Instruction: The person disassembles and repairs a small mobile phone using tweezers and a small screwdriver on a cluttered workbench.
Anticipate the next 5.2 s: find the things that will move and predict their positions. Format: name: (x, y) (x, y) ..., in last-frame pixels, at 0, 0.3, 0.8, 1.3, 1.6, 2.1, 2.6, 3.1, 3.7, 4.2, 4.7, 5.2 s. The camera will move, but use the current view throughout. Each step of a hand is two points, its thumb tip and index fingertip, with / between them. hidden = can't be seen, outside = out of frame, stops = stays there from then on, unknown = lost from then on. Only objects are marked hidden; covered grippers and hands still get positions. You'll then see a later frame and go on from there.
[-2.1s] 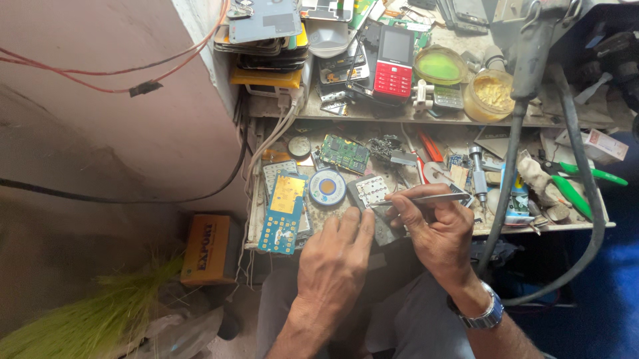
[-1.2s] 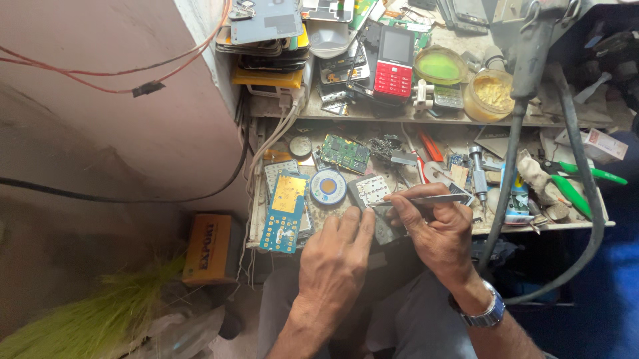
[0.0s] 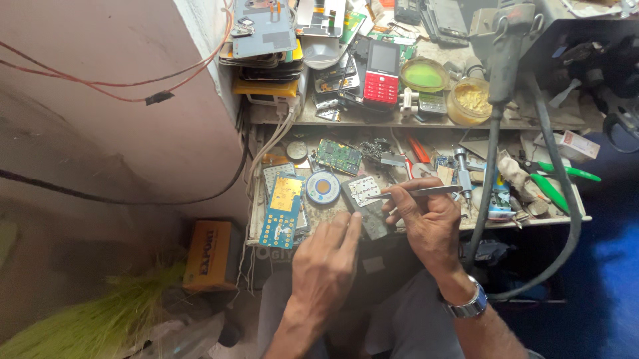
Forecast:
metal tweezers: (419, 192) (450, 170) hidden hidden hidden hidden hidden hidden hidden hidden hidden hidden
white keypad membrane: (364, 190) (364, 190) (364, 190) (364, 190) (364, 190) (365, 188) (376, 188) (388, 195) (371, 202) (364, 191) (363, 180) (367, 177)
blue phone circuit board: (282, 211) (282, 211) (282, 211) (282, 211) (282, 211) (282, 211) (282, 211) (281, 200) (307, 175) (348, 155) (349, 160) (353, 164)
left hand: (349, 242)/(355, 211) (326, 312)/(330, 285) (288, 344)/(292, 329) (291, 332)/(295, 328) (296, 341)/(295, 331) (295, 340)/(297, 331) (257, 266)/(244, 246) (297, 214)/(265, 189) (305, 185)/(302, 164) (331, 169)/(334, 144) (332, 178)/(335, 146) (351, 192)/(338, 150)
right hand: (397, 191)/(397, 189) (436, 171)/(425, 162) (411, 192)/(422, 175) (399, 201)/(391, 187) (394, 202)/(379, 187) (392, 202)/(383, 191) (400, 204)/(395, 197) (412, 208)/(409, 207) (394, 211)/(395, 214) (382, 202)/(386, 199) (380, 196)/(383, 187) (383, 188)/(380, 186)

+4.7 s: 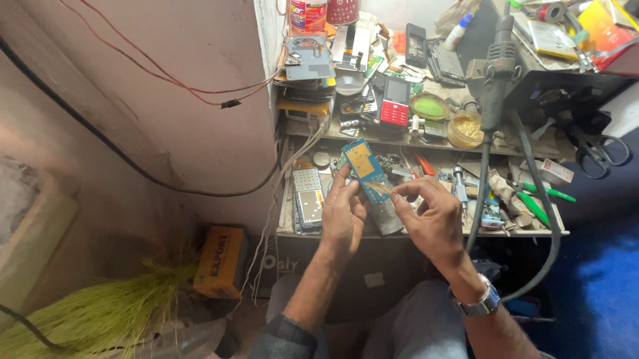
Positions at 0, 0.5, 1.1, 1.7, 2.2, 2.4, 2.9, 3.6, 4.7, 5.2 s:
white keypad membrane: (378, 187) (378, 189) (379, 195) (380, 249) (386, 311) (391, 315) (395, 315) (478, 217) (483, 220) (477, 221)
blue phone circuit board: (366, 172) (369, 176) (369, 177) (374, 226) (380, 286) (387, 290) (390, 288) (485, 170) stops
left hand: (352, 184)/(355, 160) (367, 197)/(356, 163) (375, 198)/(358, 166) (377, 254)/(362, 210) (380, 316)/(381, 299) (385, 322)/(385, 303) (388, 321)/(388, 301) (453, 227)/(452, 210) (460, 222)/(464, 209) (457, 225)/(459, 209)
right hand: (394, 198)/(396, 191) (394, 196)/(391, 195) (392, 202)/(396, 201) (394, 249)/(388, 236) (399, 310)/(392, 298) (404, 314)/(397, 302) (403, 314)/(396, 301) (484, 216)/(485, 196) (501, 212)/(489, 195) (481, 221)/(483, 194)

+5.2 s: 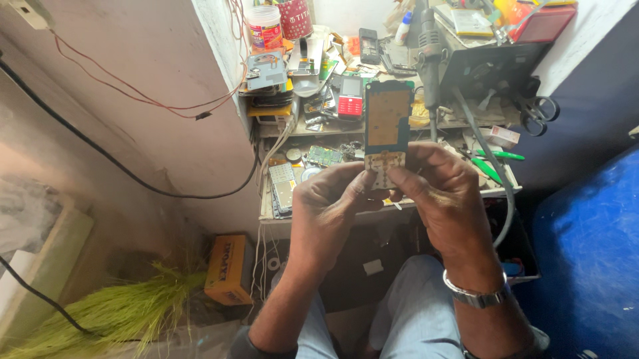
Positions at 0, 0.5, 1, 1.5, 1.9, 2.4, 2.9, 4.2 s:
white keypad membrane: (384, 170) (383, 173) (381, 173) (373, 152) (365, 143) (365, 144) (366, 145) (364, 149)
blue phone circuit board: (386, 134) (386, 137) (385, 138) (377, 110) (368, 98) (367, 98) (368, 100) (363, 105)
left hand: (368, 175)/(376, 165) (368, 176)/(376, 167) (362, 177)/(371, 170) (357, 161)/(356, 145) (346, 150)/(349, 138) (345, 152)/(349, 138) (347, 157)/(351, 142) (312, 146)/(341, 144)
right hand: (395, 172)/(394, 151) (398, 174)/(394, 155) (391, 181)/(391, 159) (388, 151)/(384, 135) (380, 143)/(375, 125) (381, 143)/(376, 125) (382, 145)/(375, 124) (383, 151)/(374, 127)

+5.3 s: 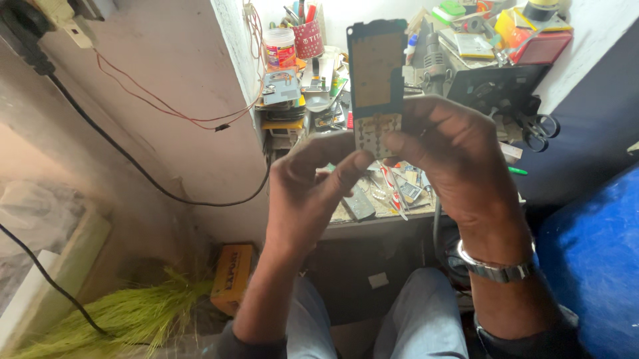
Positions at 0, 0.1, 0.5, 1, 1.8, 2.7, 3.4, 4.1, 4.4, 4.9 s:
white keypad membrane: (378, 136) (374, 141) (364, 162) (332, 258) (335, 265) (330, 253) (341, 243) (361, 223) stops
blue phone circuit board: (377, 90) (372, 96) (360, 127) (327, 237) (329, 244) (324, 234) (337, 226) (358, 209) stops
left hand: (364, 156)/(358, 141) (361, 141)/(361, 133) (350, 155)/(355, 149) (323, 253)/(328, 250) (325, 257)/(329, 255) (320, 248)/(324, 245) (327, 239)/(333, 239) (334, 256)/(339, 258) (330, 266)/(337, 267) (336, 274)/(341, 272)
right hand: (394, 140)/(388, 118) (388, 141)/(383, 128) (382, 163)/(372, 148) (342, 253)/(334, 247) (342, 250)/(338, 254) (345, 252)/(338, 254) (357, 243)/(350, 243) (377, 222)/(371, 223) (379, 219)/(371, 223) (374, 232)/(371, 223)

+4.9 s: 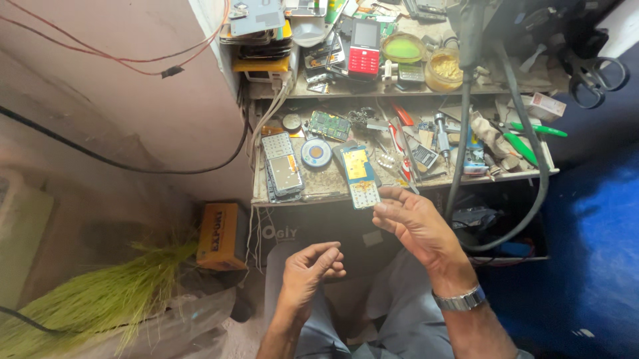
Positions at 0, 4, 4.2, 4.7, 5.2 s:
black tape roll: hidden outside (473, 188) (402, 291) (395, 310)
right hand: (382, 206)/(377, 193) outside (483, 207)/(485, 198) (411, 313)/(419, 281) (410, 315)/(390, 289)

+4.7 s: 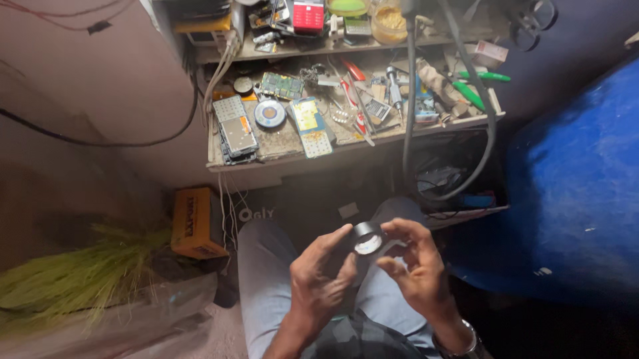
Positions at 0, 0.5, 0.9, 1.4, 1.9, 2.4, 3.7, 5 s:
black tape roll: (366, 238) (362, 258) (359, 255) (356, 255) (355, 253) (342, 245) (332, 288) (340, 320)
black-handled scissors: (529, 20) (529, 20) (529, 20) (529, 20) (529, 20) (529, 20) (529, 20) (482, 211)
left hand: (355, 255)/(347, 224) (351, 275)/(350, 249) (341, 261)/(340, 248) (345, 255)/(337, 249) (336, 257)/(332, 247) (336, 241)/(326, 236) (320, 273)/(320, 270) (330, 305)/(329, 305)
right hand: (377, 258)/(382, 227) (379, 262)/(360, 242) (377, 257)/(356, 242) (372, 250)/(352, 240) (370, 251)/(358, 227) (342, 266)/(340, 257) (345, 307)/(345, 297) (535, 256)/(507, 251)

